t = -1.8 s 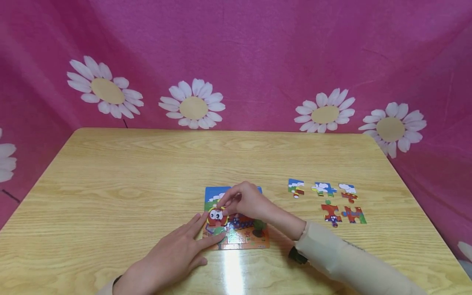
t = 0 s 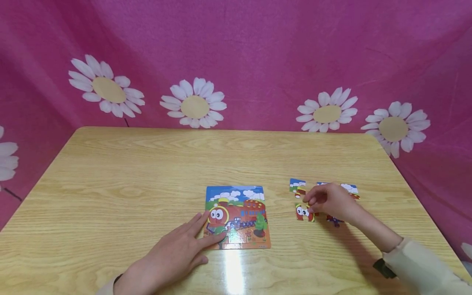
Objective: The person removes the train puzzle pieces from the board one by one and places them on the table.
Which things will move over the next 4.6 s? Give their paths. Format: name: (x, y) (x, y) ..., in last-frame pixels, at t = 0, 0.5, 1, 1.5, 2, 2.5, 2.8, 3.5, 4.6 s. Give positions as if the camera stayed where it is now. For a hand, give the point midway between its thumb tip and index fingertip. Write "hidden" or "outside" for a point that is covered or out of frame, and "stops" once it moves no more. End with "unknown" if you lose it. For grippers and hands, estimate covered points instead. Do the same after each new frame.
corner puzzle piece with cactus on brown mound: (256, 233) (256, 233) (256, 233) (256, 233) (256, 233) (255, 232) (256, 231) (298, 233) (369, 244)
left hand: (221, 242) (223, 240) (229, 245) (244, 254) (243, 257) unknown
right hand: (306, 204) (305, 203) (283, 210) (263, 219) (262, 221) (259, 221) (260, 220) (300, 223) (366, 235)

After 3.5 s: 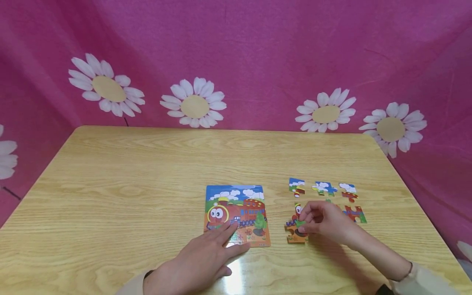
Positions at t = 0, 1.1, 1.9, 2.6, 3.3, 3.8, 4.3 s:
corner puzzle piece with cactus on brown mound: (297, 232) (367, 243) stops
left hand: (243, 255) (243, 254) (242, 252) (235, 256) (231, 258) stops
right hand: (299, 222) (364, 233) (359, 230) (278, 220) (248, 219) stops

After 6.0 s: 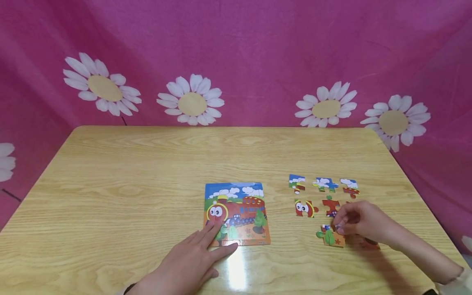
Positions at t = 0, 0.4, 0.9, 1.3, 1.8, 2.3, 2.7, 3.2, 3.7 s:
corner puzzle piece with cactus and train bumper: (220, 234) (220, 234) (220, 234) (220, 234) (220, 234) (220, 234) (217, 231) (219, 231) (248, 226)
left hand: (231, 255) (230, 255) (230, 254) (230, 253) (224, 251) stops
right hand: (334, 225) (341, 228) (338, 226) (305, 216) (252, 215) (229, 218) (225, 218) (227, 216) (254, 211)

